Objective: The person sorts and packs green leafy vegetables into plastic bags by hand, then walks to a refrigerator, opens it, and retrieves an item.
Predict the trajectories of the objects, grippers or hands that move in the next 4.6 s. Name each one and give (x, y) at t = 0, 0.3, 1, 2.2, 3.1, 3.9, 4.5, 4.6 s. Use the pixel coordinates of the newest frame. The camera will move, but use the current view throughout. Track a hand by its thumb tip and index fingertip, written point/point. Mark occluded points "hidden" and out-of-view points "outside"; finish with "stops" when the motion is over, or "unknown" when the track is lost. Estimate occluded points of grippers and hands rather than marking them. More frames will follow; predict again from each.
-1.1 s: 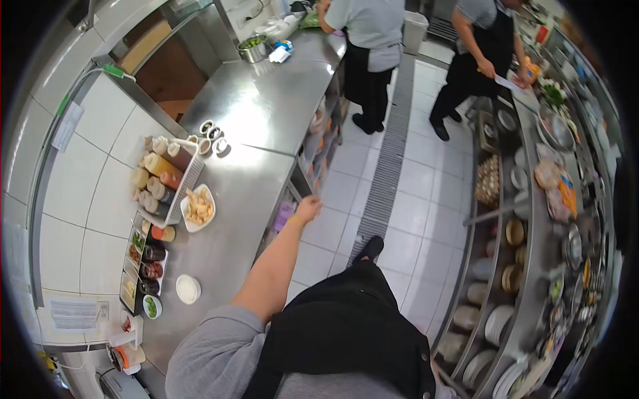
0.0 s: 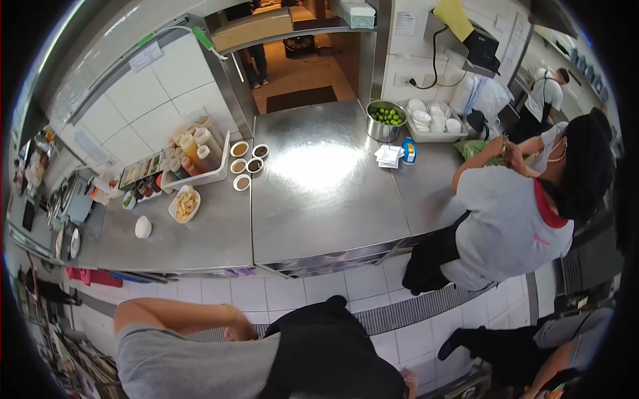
left hand: (243, 355)/(247, 351) outside/(290, 394) outside (235, 356)/(235, 355) (231, 268)/(233, 270) outside outside outside
right hand: (401, 367)/(398, 368) (405, 360)/(403, 360) (419, 341)/(418, 342) (396, 314)/(394, 313) (276, 242)/(284, 251) (345, 342)/(355, 345) (205, 358)/(210, 354) (225, 361)/(230, 356)

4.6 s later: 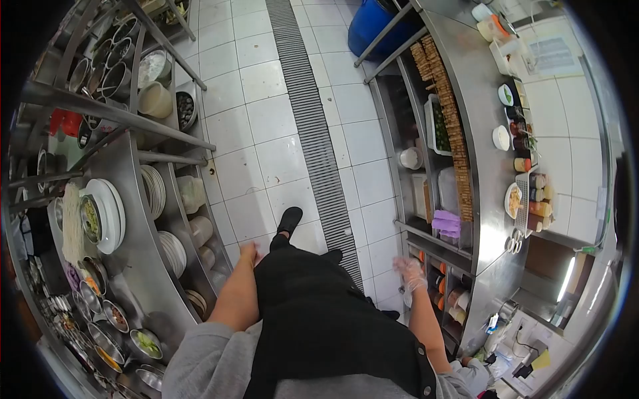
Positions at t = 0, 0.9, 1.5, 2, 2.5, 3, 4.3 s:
left hand: (253, 241)/(258, 245) (221, 79)/(224, 86) unknown
right hand: (395, 263)/(394, 261) (379, 238)/(381, 233) (374, 283)/(369, 285) (389, 261)/(387, 261) (410, 103)/(410, 110) outside/(385, 2) (503, 21)/(504, 25)

